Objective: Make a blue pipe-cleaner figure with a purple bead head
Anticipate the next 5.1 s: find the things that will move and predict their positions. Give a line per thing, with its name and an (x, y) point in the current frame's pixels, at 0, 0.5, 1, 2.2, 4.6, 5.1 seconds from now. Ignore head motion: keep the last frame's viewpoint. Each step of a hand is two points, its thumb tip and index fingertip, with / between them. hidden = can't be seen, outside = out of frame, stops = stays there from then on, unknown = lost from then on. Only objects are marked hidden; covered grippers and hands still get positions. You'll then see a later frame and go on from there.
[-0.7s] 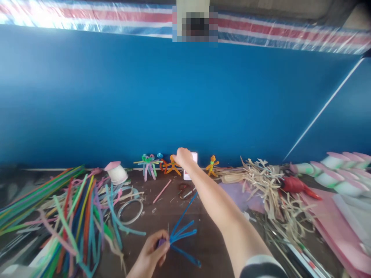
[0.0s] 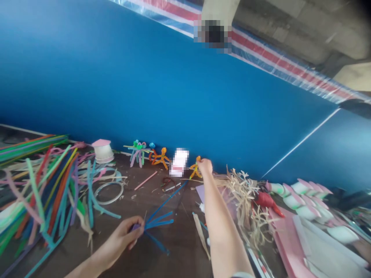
blue pipe-cleaner figure with purple head: (149, 225) (149, 225) (149, 226) (149, 231) (137, 258) (140, 246)
left hand: (145, 227)/(143, 232) (145, 227)/(142, 233) (144, 227)/(142, 232) (144, 234)/(141, 236) (128, 258)/(124, 263) (132, 247)/(127, 251)
right hand: (199, 161)/(201, 160) (198, 161)/(200, 160) (197, 159)/(199, 158) (149, 235)/(143, 229) unknown

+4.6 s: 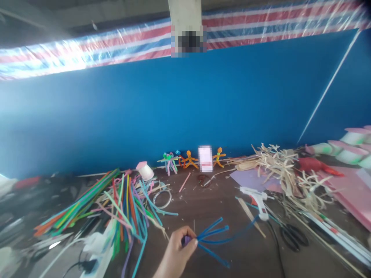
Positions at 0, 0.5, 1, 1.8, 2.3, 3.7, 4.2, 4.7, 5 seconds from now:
blue pipe-cleaner figure with purple head: (202, 238) (200, 227) (206, 219) (208, 226) (209, 229) (209, 231) (213, 236) (211, 227) (210, 225)
left hand: (196, 239)/(194, 243) (195, 229)/(193, 232) (201, 219)/(200, 224) (201, 229)/(205, 229) (203, 228)/(205, 230) (200, 231)/(204, 233) (206, 235)/(205, 239) (206, 229)/(206, 232) (208, 227)/(206, 231)

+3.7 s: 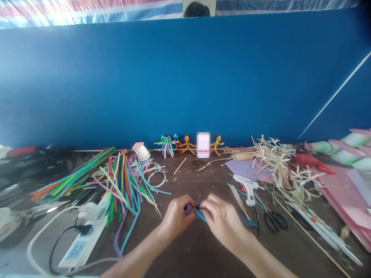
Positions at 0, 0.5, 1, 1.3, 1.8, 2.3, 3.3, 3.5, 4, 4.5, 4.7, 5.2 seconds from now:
blue pipe-cleaner figure with purple head: (199, 210) (202, 215) (202, 207) (201, 205) (199, 201) (200, 201) (200, 201) (200, 201) (200, 200) (201, 203) (201, 203) (203, 210)
left hand: (191, 210)/(194, 212) (196, 214)/(195, 217) (197, 209)/(197, 211) (199, 207)/(196, 210) (196, 203)/(196, 204) (197, 201)/(198, 203) (198, 203)/(201, 202) (197, 201)/(201, 202) (198, 202)/(200, 203) (201, 205)/(201, 207) (200, 205)/(198, 208) (201, 211)/(197, 211)
right hand: (206, 209)/(201, 212) (202, 213)/(203, 221) (201, 206)/(204, 218) (203, 207)/(201, 216) (207, 211)/(198, 208) (208, 211)/(203, 212) (208, 208)/(205, 209) (209, 209)/(204, 210) (211, 209)/(207, 212) (210, 210)/(208, 213) (208, 208)/(205, 211) (209, 206)/(203, 207)

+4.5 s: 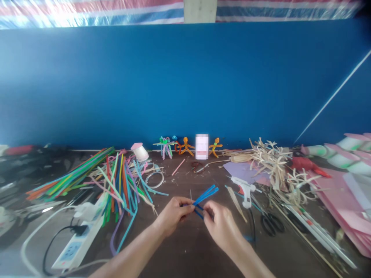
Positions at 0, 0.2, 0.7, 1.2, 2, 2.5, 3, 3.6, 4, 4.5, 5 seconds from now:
blue pipe-cleaner figure with purple head: (198, 204) (198, 204) (200, 211) (200, 209) (197, 205) (200, 215) (202, 215) (201, 210) (202, 209) (201, 205) (202, 203)
left hand: (198, 206)/(198, 208) (197, 206)/(195, 209) (197, 212)/(194, 212) (199, 209)/(197, 209) (194, 206)/(196, 208) (194, 215)/(200, 216) (196, 216)/(198, 214) (201, 210)/(198, 211) (200, 209)/(198, 211) (199, 205)/(197, 207) (198, 205)/(200, 205)
right hand: (207, 211)/(205, 215) (205, 209)/(201, 212) (206, 207)/(200, 208) (205, 208)/(199, 209) (207, 212)/(201, 215) (208, 208)/(204, 213) (208, 204)/(203, 205) (204, 205)/(202, 209) (205, 205)/(203, 209) (205, 204)/(202, 209) (203, 202)/(203, 211)

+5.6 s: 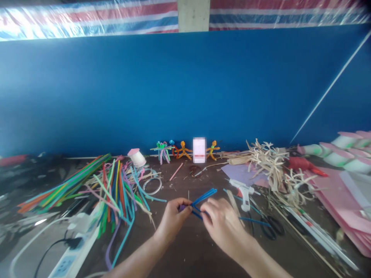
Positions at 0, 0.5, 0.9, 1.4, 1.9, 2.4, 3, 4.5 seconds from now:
blue pipe-cleaner figure with purple head: (196, 206) (200, 219) (202, 224) (201, 217) (198, 210) stops
left hand: (192, 206)/(193, 208) (194, 220)/(199, 220) (198, 225)/(200, 223) (199, 217)/(198, 217) (195, 210)/(195, 210) stops
right hand: (207, 211)/(203, 216) (204, 208)/(204, 214) (205, 214)/(203, 217) (203, 217)/(207, 223) (200, 206)/(197, 205) (202, 206)/(198, 205) (203, 208)/(199, 207) (205, 222)/(200, 220)

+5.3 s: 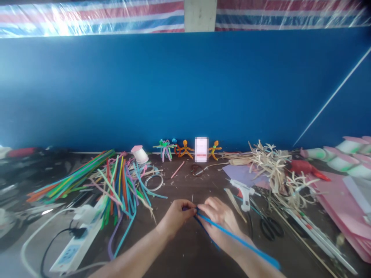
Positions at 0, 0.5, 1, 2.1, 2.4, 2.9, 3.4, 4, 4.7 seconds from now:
left hand: (199, 209)/(197, 212) (196, 214)/(197, 214) (197, 218)/(199, 217) (200, 218)/(198, 217) (201, 218)/(198, 217) (200, 219)/(199, 219) (200, 216)/(195, 215) (203, 220)/(199, 217) (204, 217)/(199, 215)
right hand: (201, 212)/(199, 212) (203, 213)/(200, 214) (202, 212)/(206, 218) (204, 212)/(203, 215) (204, 212)/(204, 217) (203, 213)/(208, 218) (212, 193)/(209, 197) (201, 211)/(202, 211) (205, 209)/(199, 206)

